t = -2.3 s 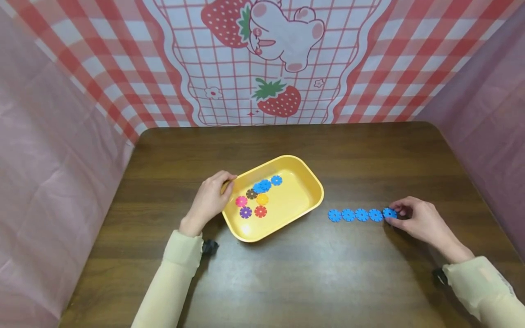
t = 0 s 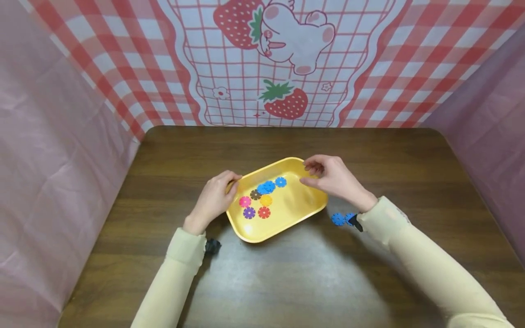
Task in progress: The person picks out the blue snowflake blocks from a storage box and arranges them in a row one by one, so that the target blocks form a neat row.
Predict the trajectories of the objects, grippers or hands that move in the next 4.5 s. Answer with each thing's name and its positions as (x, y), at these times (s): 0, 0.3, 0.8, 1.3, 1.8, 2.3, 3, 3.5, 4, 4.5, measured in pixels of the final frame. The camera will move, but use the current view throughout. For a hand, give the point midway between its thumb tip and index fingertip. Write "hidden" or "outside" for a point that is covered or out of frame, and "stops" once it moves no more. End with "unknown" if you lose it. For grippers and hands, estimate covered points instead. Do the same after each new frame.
blue snowflake block: (281, 182) (281, 182) (281, 182) (280, 183) (281, 183) (286, 178) (324, 174) (367, 180) (400, 203) (408, 217)
right hand: (307, 174) (294, 176) (284, 181) (283, 182) (284, 182) (288, 179) (325, 175) (369, 181) (400, 204) (409, 216)

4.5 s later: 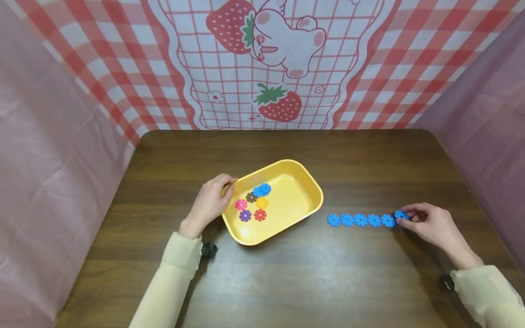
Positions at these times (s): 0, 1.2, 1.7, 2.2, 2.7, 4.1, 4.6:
right hand: (402, 216) (404, 211) (387, 197) (352, 182) (312, 176) (269, 192) (270, 192)

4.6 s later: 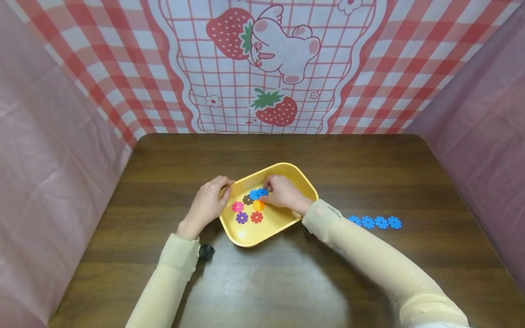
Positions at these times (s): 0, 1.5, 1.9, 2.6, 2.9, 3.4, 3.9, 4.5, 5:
blue snowflake block: (262, 192) (368, 180) (392, 199) (409, 220) stops
right hand: (267, 194) (370, 184) (393, 201) (410, 220) (410, 221) (406, 209) (349, 189) (279, 183) (262, 196)

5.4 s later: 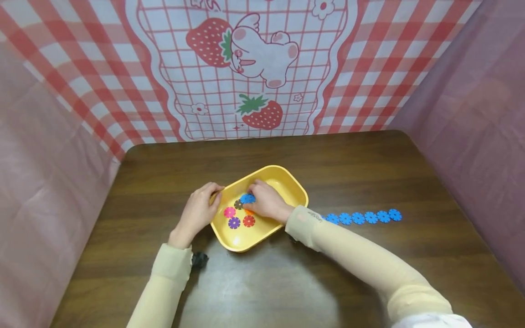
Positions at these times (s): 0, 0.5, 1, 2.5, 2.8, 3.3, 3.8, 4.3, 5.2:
blue snowflake block: (246, 199) (246, 198) (247, 195) (390, 196) (402, 204) (409, 213) stops
right hand: (251, 200) (251, 199) (252, 196) (391, 197) (405, 204) (410, 213) (411, 211) (389, 190) (295, 174)

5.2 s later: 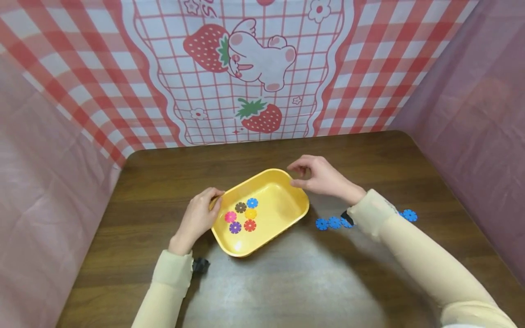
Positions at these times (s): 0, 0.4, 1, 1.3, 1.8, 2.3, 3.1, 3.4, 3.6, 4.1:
blue snowflake block: (252, 203) (252, 203) (252, 203) (252, 203) (254, 202) (262, 190) (364, 175) (394, 184) (407, 191) hidden
right hand: (294, 177) (266, 193) (258, 202) (257, 203) (260, 203) (270, 192) (367, 179) (398, 187) (412, 194) unknown

